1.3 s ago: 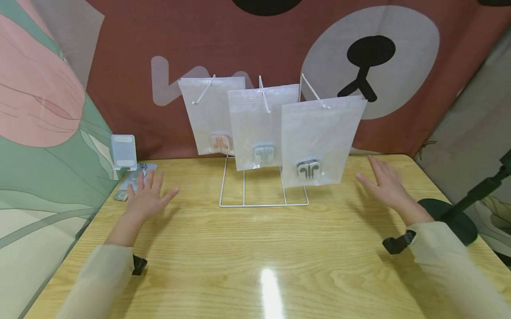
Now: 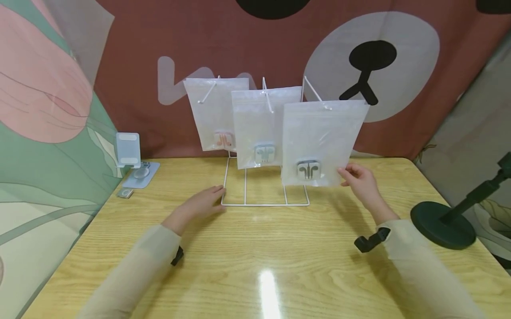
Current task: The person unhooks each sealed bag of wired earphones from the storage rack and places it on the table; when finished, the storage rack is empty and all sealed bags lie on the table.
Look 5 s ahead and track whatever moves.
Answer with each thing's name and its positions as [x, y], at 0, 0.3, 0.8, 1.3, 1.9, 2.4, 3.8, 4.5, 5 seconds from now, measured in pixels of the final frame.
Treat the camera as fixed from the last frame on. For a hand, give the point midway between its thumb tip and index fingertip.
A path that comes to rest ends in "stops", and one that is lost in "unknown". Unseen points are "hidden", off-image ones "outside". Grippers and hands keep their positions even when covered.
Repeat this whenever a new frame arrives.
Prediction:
sealed bag of black earphones: [321, 144] [321, 143] [323, 145] [329, 150] [390, 130] [420, 130] [358, 187] [356, 189] [355, 195]
right hand: [341, 169] [342, 170] [345, 172] [351, 174] [404, 167] [434, 168] [387, 197] [382, 201] [382, 184]

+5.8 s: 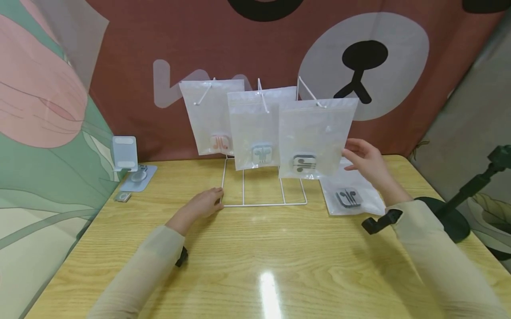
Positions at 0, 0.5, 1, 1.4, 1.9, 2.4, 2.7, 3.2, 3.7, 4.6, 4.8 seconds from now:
sealed bag of black earphones: [315, 139] [315, 139] [315, 139] [317, 142] [319, 145] [326, 152] [334, 161] [348, 181] [356, 211] [374, 252] [378, 262]
right hand: [346, 145] [339, 141] [337, 144] [339, 146] [345, 151] [352, 158] [361, 164] [373, 185] [384, 211] unknown

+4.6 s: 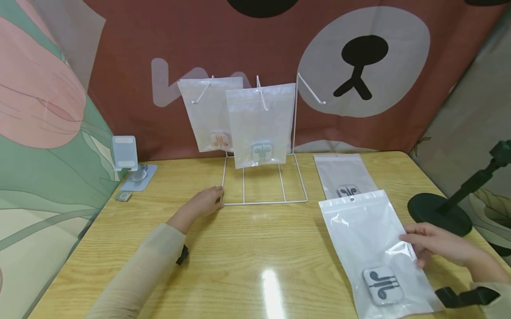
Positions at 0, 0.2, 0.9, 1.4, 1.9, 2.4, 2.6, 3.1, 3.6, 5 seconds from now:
sealed bag of black earphones: [374, 251] [378, 260] [382, 269] [369, 278] stops

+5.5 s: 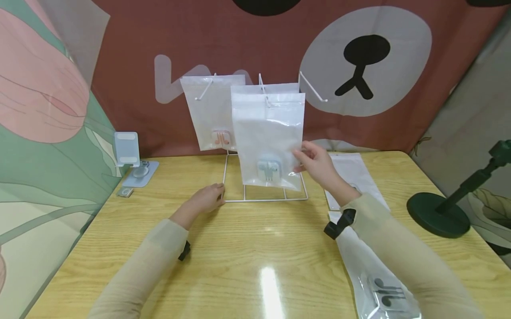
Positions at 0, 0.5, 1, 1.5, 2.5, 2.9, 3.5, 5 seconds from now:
sealed bag of blue earphones: [269, 141] [269, 150] [273, 163] [282, 203] [301, 248] [302, 256] stops
right hand: [294, 151] [296, 161] [303, 177] [317, 213] [335, 243] [336, 251] [332, 250] [300, 199]

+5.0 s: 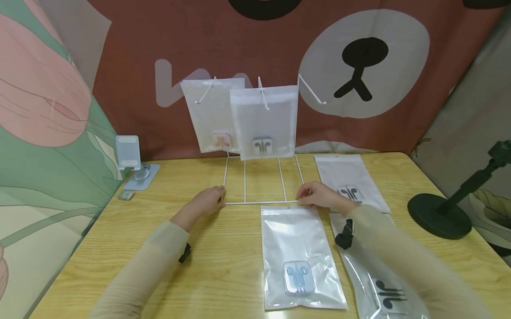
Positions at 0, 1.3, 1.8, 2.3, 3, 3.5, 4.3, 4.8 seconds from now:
frosted bag of gray earphones: [265, 122] [265, 122] [265, 122] [261, 123] [260, 130] [263, 141] [265, 152] [266, 154]
left hand: [227, 197] [233, 135] [238, 125] [244, 127] [239, 125] [239, 136] [238, 147] [238, 148]

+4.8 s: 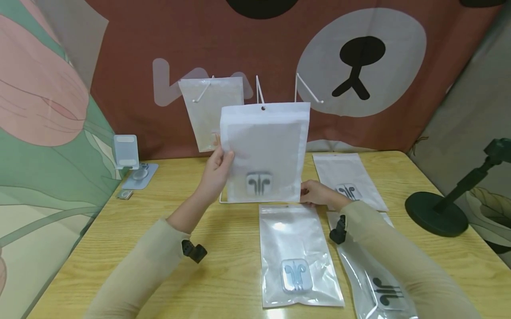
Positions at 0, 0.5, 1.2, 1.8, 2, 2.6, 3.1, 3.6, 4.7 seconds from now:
frosted bag of gray earphones: [263, 152] [257, 176] [225, 226] [220, 246] [218, 250] [221, 254] stops
left hand: [236, 147] [228, 168] [203, 211] [199, 228] [193, 239] [191, 242] [190, 241] [197, 191] [190, 110]

